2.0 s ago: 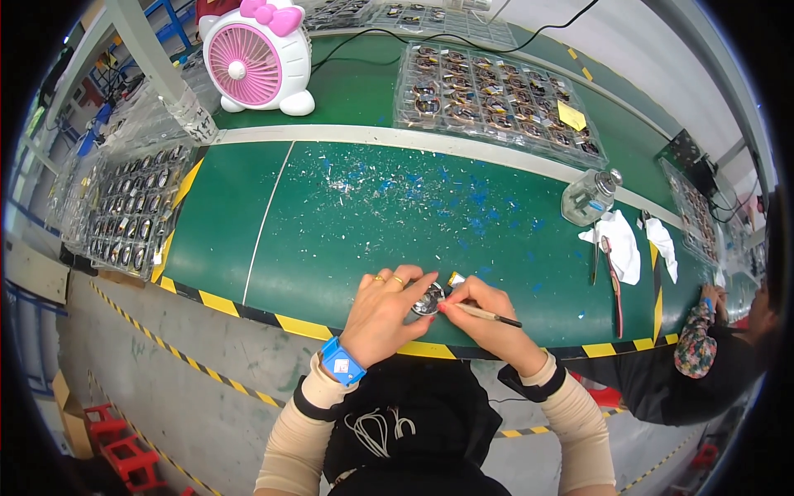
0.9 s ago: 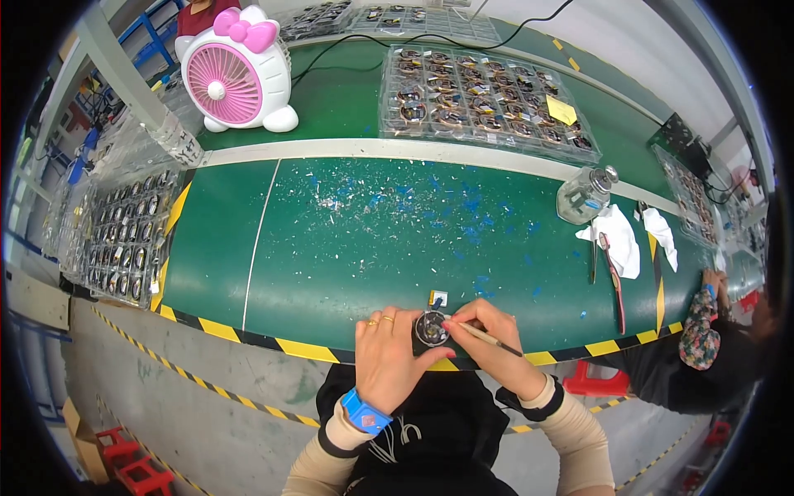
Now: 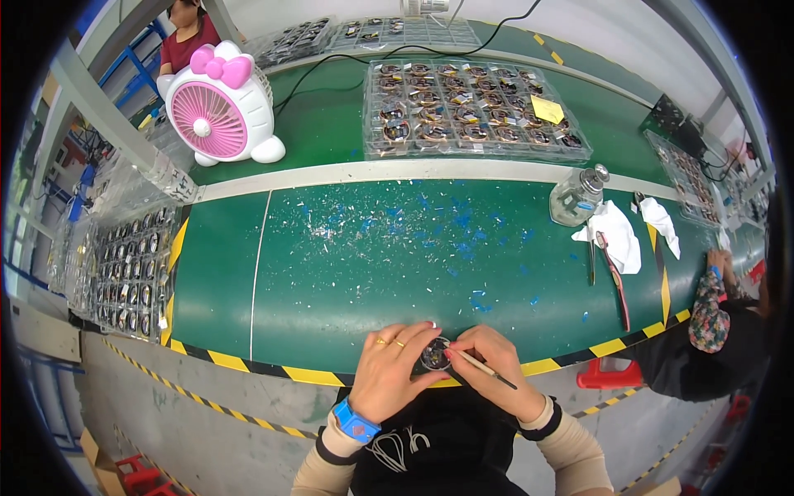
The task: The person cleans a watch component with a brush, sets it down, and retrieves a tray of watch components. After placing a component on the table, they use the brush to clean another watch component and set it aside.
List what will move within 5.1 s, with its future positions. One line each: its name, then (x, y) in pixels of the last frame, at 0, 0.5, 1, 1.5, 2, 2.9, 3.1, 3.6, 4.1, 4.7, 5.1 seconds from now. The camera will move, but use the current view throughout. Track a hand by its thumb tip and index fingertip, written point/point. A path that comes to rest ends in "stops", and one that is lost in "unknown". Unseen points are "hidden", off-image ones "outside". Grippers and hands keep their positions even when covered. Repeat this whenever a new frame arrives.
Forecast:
thin wooden-handled brush: (483, 367) (487, 352) (474, 351) (473, 350) (481, 354) (470, 361) stops
left hand: (442, 374)/(437, 335) (445, 372)/(438, 333) (441, 368)/(433, 331) (442, 367)/(434, 331) (448, 360)/(433, 332) (446, 356)/(426, 332) unknown

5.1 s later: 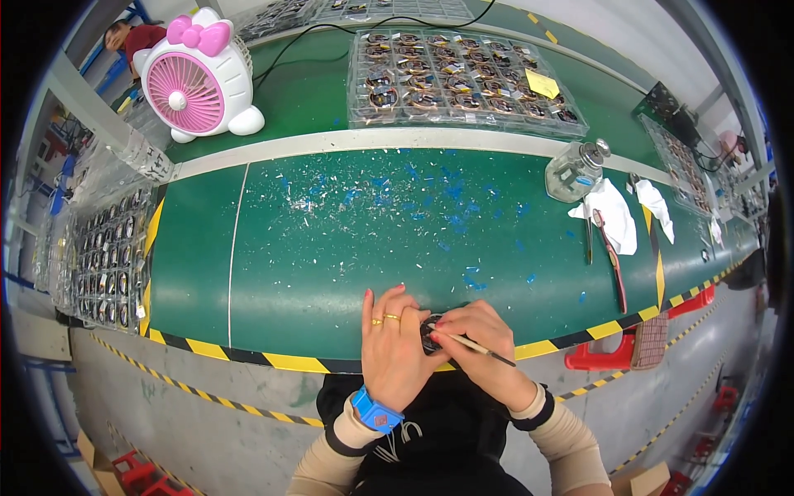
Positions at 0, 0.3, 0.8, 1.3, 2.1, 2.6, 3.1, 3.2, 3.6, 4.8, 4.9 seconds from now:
thin wooden-handled brush: (475, 346) (474, 343) (482, 343) (485, 344) (492, 350) (492, 348) (486, 350) (487, 350) (488, 350) (480, 352) (479, 353)
left hand: (441, 341)/(424, 315) (439, 342)/(422, 315) (443, 360)/(431, 322) (443, 362)/(434, 320) (446, 349)/(431, 319) (444, 349)/(425, 321) (441, 347)/(423, 320) stops
right hand: (437, 335)/(444, 331) (435, 335)/(441, 329) (441, 344)/(448, 336) (445, 340)/(451, 334) (456, 341)/(463, 335) (453, 337)/(461, 332) (447, 340)/(453, 334) (450, 337)/(456, 331) (451, 335)/(457, 329) (442, 340)/(446, 334) (442, 341)/(444, 334)

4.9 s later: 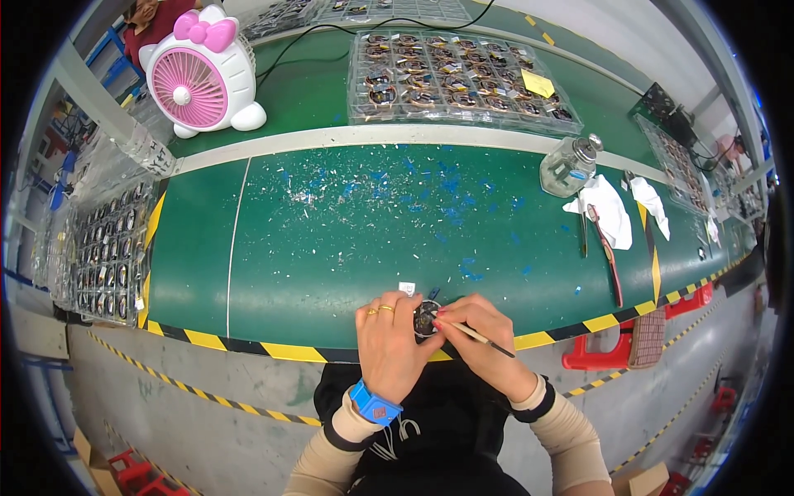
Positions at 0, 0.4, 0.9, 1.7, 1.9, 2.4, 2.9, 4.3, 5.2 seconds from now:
thin wooden-handled brush: (476, 335) (482, 327) (481, 321) (474, 332) (476, 330) (470, 333) (476, 327) (473, 326) (481, 315)

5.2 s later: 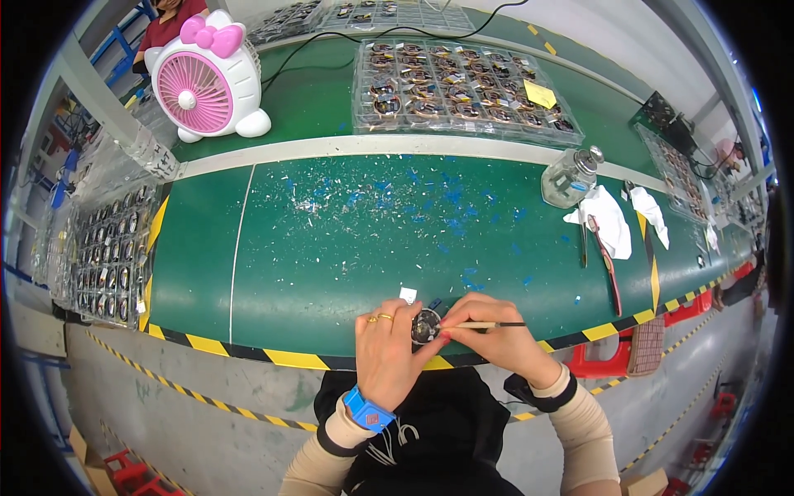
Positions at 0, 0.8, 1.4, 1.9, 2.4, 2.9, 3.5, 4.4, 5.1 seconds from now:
round watch component with attached battery: (426, 326) (427, 342) (430, 337) (431, 330) (430, 331) (428, 333) (433, 331) stops
thin wooden-handled brush: (484, 325) (476, 366) (475, 361) (468, 355) (464, 354) (475, 347) (484, 325) (493, 333) (494, 337)
left hand: (438, 339)/(418, 306) (441, 359)/(432, 314) (438, 351)/(424, 320) (434, 338)/(420, 313) unknown
right hand: (446, 330)/(443, 322) (443, 353)/(446, 340) (442, 343)/(451, 338) (442, 332)/(448, 325) (434, 333)/(440, 330) (440, 340)/(442, 332) (446, 329)/(449, 324) (457, 334)/(458, 327) (456, 335)/(461, 326)

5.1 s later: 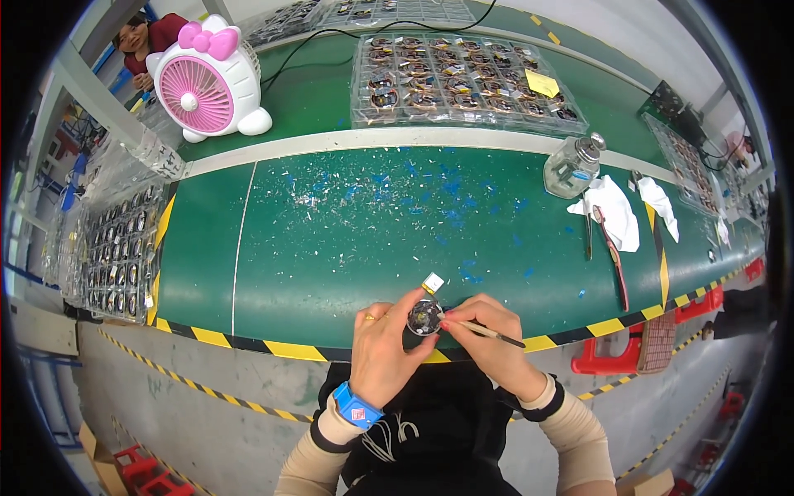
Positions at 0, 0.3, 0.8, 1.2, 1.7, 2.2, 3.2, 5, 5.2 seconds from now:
round watch component with attached battery: (424, 317) (427, 320) (426, 320) (424, 323) (421, 321) (430, 281) (436, 168) (317, 258) (316, 253)
thin wooden-handled brush: (484, 330) (483, 343) (483, 340) (479, 344) (485, 339) (576, 330) hidden (523, 390) (525, 393)
left hand: (429, 336)/(420, 287) (430, 336)/(423, 290) (429, 341)/(422, 292) (426, 342)/(420, 294) (420, 341)/(417, 296) (432, 311)/(432, 255) (440, 181)/(431, 167) (324, 266)/(306, 264) (320, 265)/(303, 263)
right hand: (444, 327)/(450, 318) (446, 339)/(449, 335) (445, 338)/(449, 333) (441, 341)/(445, 335) (447, 331)/(453, 327) (544, 316)/(550, 316) (602, 306)/(605, 298) (516, 395)/(522, 388) (525, 400)/(527, 392)

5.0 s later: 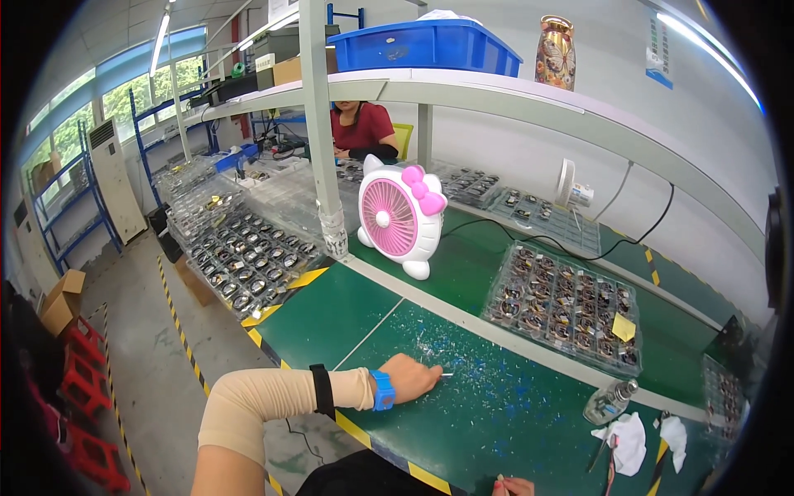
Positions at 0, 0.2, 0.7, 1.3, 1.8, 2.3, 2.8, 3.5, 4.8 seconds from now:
round watch component with attached battery: (435, 376) (439, 373) (433, 374) (447, 381) (469, 387) (464, 414) (448, 423) (441, 425) (440, 420)
thin wooden-handled brush: (504, 485) (504, 487) outside outside outside (608, 486) (483, 464) (466, 446) (462, 445)
left hand: (437, 381)/(427, 376) (438, 379)/(428, 374) (433, 379)/(423, 373) (451, 375)/(447, 373) (472, 381)/(467, 380) (474, 414)/(478, 404) (449, 444)/(453, 411) (438, 437)/(441, 409) (442, 430)/(439, 404)

